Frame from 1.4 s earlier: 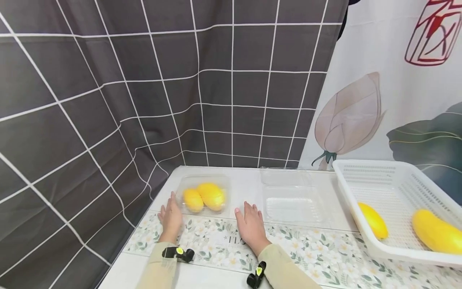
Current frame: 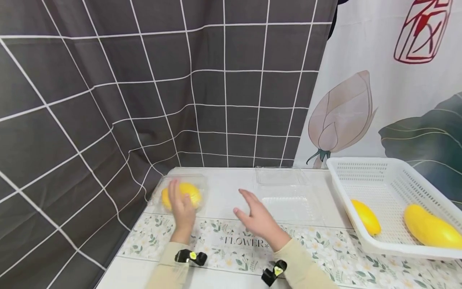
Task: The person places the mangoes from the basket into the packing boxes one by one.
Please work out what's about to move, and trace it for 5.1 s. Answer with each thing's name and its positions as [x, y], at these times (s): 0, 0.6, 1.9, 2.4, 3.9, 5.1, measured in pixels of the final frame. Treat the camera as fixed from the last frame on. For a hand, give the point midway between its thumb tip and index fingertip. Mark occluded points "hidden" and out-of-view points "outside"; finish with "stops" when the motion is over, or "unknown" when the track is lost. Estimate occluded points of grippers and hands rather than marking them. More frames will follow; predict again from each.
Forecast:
clear plastic clamshell box: [284, 200] [284, 200] [251, 198] stops
left hand: [184, 187] [250, 187] [222, 191] [215, 192] [207, 192] [208, 192]
right hand: [240, 198] [307, 178] [284, 184] [288, 186] [341, 119] [362, 211]

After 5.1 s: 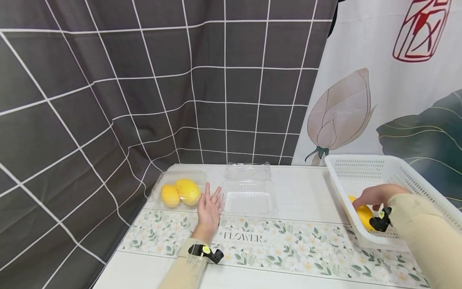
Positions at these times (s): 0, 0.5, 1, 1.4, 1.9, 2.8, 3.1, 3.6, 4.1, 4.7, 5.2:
small yellow mango: [362, 214] [361, 203] [359, 192] [357, 184] [310, 173] [256, 183] [244, 189] [238, 200] [237, 204] stops

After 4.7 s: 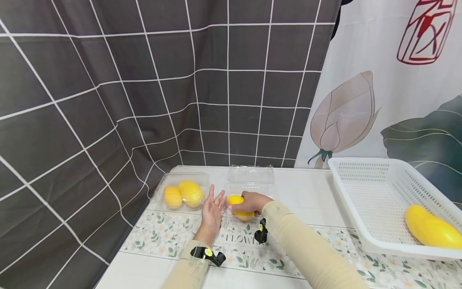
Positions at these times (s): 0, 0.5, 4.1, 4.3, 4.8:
large yellow mango: [433, 228] [433, 228] [390, 190] [376, 181] [324, 171]
right hand: [238, 205] [257, 187] [389, 192] [376, 181] [324, 171]

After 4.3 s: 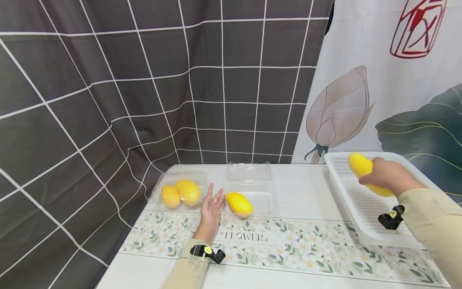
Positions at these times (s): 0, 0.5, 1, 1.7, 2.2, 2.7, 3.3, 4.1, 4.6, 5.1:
large yellow mango: [371, 175] [321, 167] [280, 176] [254, 193] [255, 197] [255, 198] [254, 198] [258, 202] stops
right hand: [371, 175] [320, 166] [280, 175] [256, 193] [254, 196] [251, 194] [245, 198] [282, 182] [281, 186] [282, 188]

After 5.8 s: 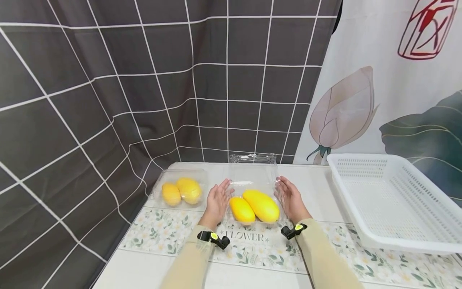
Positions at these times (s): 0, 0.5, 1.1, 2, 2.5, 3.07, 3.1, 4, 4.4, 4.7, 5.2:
left hand: [225, 183] [222, 176] [222, 169] [225, 164] [230, 169] [234, 171] [233, 171] [236, 176] [236, 182] stops
right hand: [288, 179] [290, 169] [288, 161] [287, 161] [283, 167] [277, 167] [277, 168] [279, 174] [278, 179] stops

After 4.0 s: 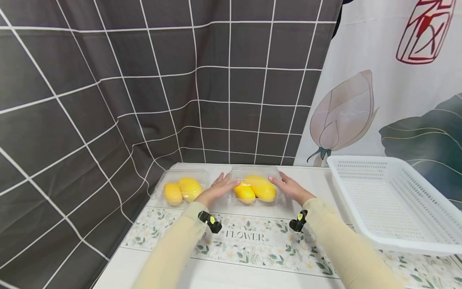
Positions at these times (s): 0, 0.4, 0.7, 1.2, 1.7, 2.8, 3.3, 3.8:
left hand: [237, 177] [237, 182] [237, 184] [236, 185] [230, 187] stops
right hand: [279, 175] [279, 180] [278, 181] [281, 181] [288, 183] [287, 190] unknown

